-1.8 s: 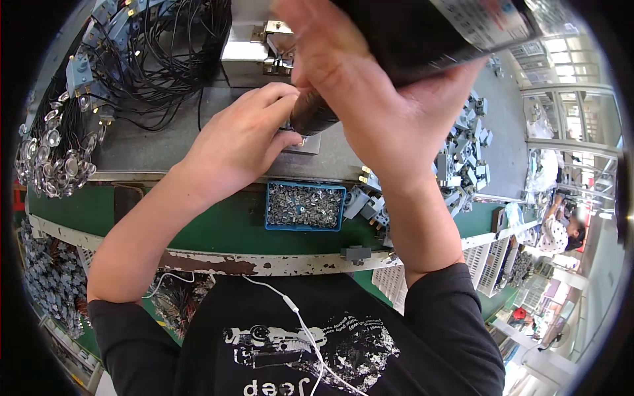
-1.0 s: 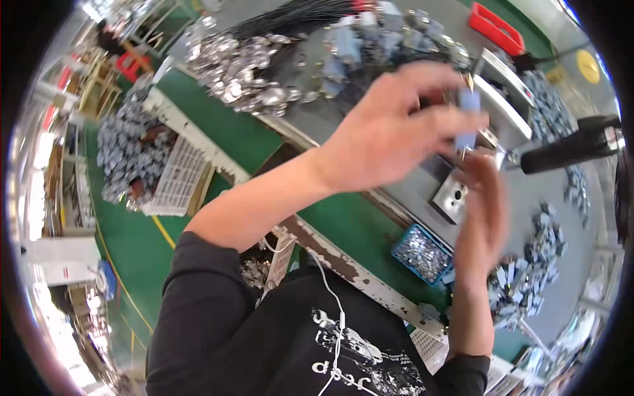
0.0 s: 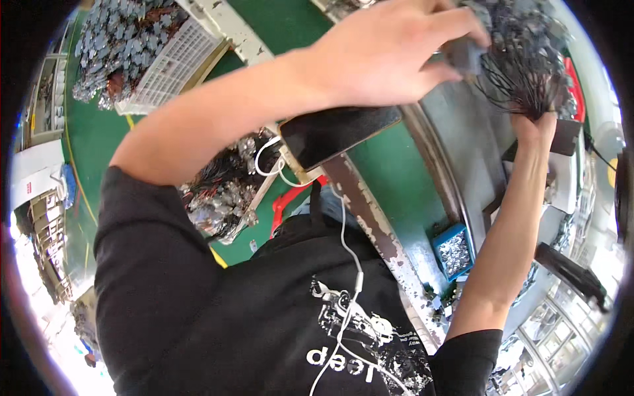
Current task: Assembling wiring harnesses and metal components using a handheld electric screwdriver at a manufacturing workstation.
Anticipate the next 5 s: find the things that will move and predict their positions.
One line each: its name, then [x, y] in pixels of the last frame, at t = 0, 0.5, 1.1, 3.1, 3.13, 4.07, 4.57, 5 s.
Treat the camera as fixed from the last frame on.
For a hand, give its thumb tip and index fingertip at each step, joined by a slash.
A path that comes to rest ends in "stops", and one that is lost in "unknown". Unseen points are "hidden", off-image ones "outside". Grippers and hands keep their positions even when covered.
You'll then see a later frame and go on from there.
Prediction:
bundle of wired grey thermostats: [520, 64] hidden [585, 293] [133, 308] [133, 309] [134, 303] [145, 316] [103, 226]
left hand: [447, 73]/[471, 39] [453, 111]/[486, 96] unknown

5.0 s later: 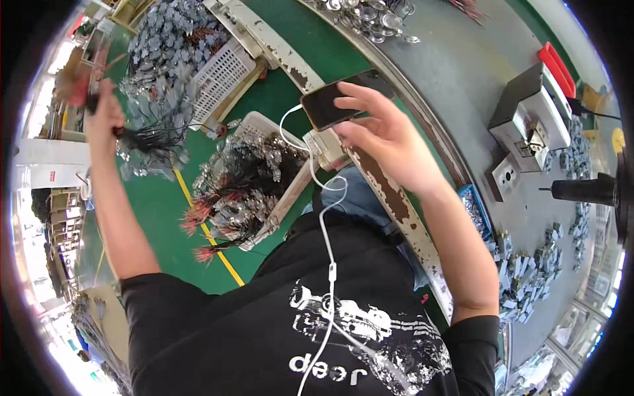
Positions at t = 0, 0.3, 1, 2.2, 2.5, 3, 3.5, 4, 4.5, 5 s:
bundle of wired grey thermostats: [144, 137] [162, 113] [181, 36] hidden hidden hidden hidden hidden hidden hidden
white and steel screw feeder: [531, 117] [531, 117] [531, 117] [543, 143] [555, 140] stops
pile of grey thermostat housings: [527, 275] [527, 275] [527, 275] [527, 275] [527, 275] [512, 269] [558, 241] stops
left hand: [101, 86]/[106, 95] [150, 57]/[146, 77] [214, 144]/[214, 149] [525, 132]/[528, 104] [477, 91]/[486, 83] [449, 123]/[461, 115] outside outside outside unknown
right hand: [342, 128]/[338, 87] [398, 115]/[392, 86] [407, 131]/[401, 95] [566, 160]/[574, 148] [571, 246]/[585, 246] [538, 237]/[542, 232] [539, 231]/[551, 227] [537, 236]/[546, 232] [539, 237]/[548, 233] [558, 65]/[572, 43]

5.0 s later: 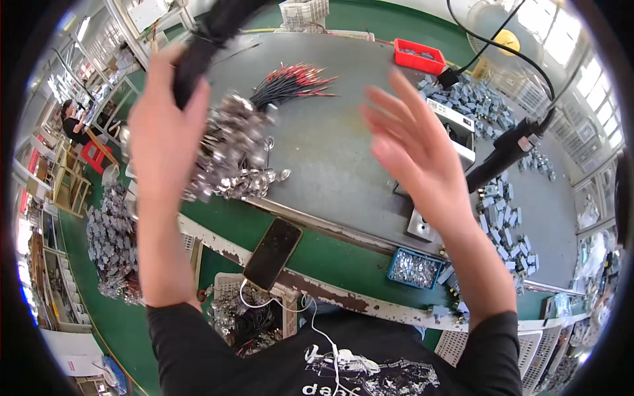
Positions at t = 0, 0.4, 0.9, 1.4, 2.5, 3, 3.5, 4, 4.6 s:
bundle of red-tipped black wires with metal discs: [196, 64] [342, 159] [356, 122] [369, 114] [354, 120] [390, 126] [416, 103] [411, 119] [379, 137]
left hand: [204, 77]/[183, 52] [243, 146]/[246, 132] [275, 165]/[268, 135] [287, 263]/[289, 228] [335, 63]/[338, 60] [348, 152]/[346, 132] [286, 152]/[301, 130] [302, 140]/[300, 107] [322, 168]/[331, 157]
right hand: [379, 143]/[388, 80] [296, 48]/[254, 27] [302, 36]/[292, 28] [357, 57]/[369, 72] [342, 60]/[327, 51] [391, 31]/[398, 64] [477, 11]/[464, 31] [442, 24]/[423, 13] [387, 28]/outside

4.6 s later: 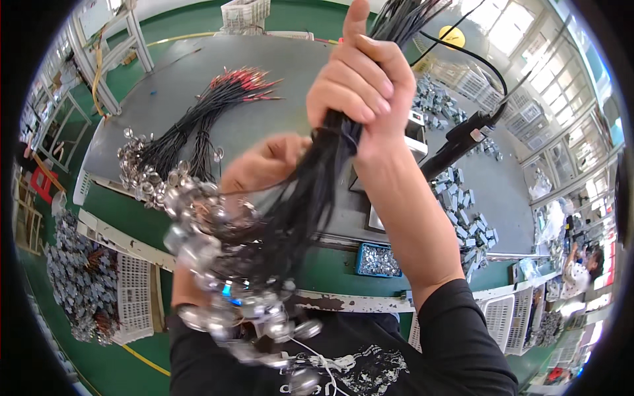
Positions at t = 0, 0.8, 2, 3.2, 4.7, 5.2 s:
bundle of red-tipped black wires with metal discs: [332, 144] [294, 96] [323, 120] [369, 126] [276, 108] [328, 114]
left hand: [276, 181]/[284, 168] [303, 194]/[313, 209] [284, 210]/[282, 200] [275, 193]/[274, 201] [316, 24]/[298, 31] [321, 182]/[299, 162]
right hand: [347, 36]/outside [342, 11]/[350, 3] [314, 50]/[311, 48] [397, 27]/outside [267, 151]/[267, 138] [302, 66]/[308, 62]

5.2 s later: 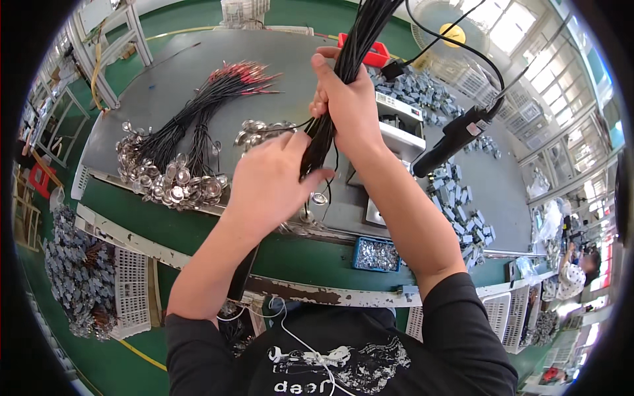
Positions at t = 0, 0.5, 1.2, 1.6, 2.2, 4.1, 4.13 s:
bundle of red-tipped black wires with metal discs: [332, 109] [325, 116] [344, 115] [338, 114] [331, 122] [303, 163] [310, 164]
left hand: [324, 176]/[302, 155] [332, 203]/[312, 190] [231, 142]/[238, 143] [234, 143]/[242, 145] [302, 165]/[300, 163] [238, 93]/[280, 74] [235, 100]/[275, 82]
right hand: [308, 61]/[313, 58] [318, 50]/[325, 60] [351, 31]/[355, 57] [335, 38]/[333, 49] [296, 56]/[294, 67] [331, 237]/[348, 243] [333, 234]/[350, 241]

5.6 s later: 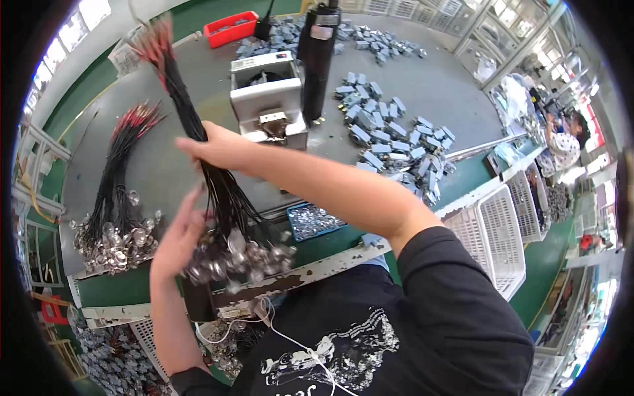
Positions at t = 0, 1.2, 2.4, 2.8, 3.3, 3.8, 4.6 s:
bundle of red-tipped black wires with metal discs: [203, 148] [227, 191] stops
pile of grey thermostat housings: [398, 144] [378, 169] [366, 151] stops
left hand: [207, 218]/[199, 187] [210, 226]/[211, 191] [223, 231]/[225, 211] [218, 231]/[227, 200] [218, 228]/[228, 198] [221, 229]/[217, 192] [228, 233]/[232, 203]
right hand: [186, 152]/[195, 138] [311, 128]/[296, 113] [283, 227]/[263, 208] [316, 247]/[303, 233] [320, 244]/[306, 237] [278, 232]/[242, 226] [255, 215]/[257, 217]

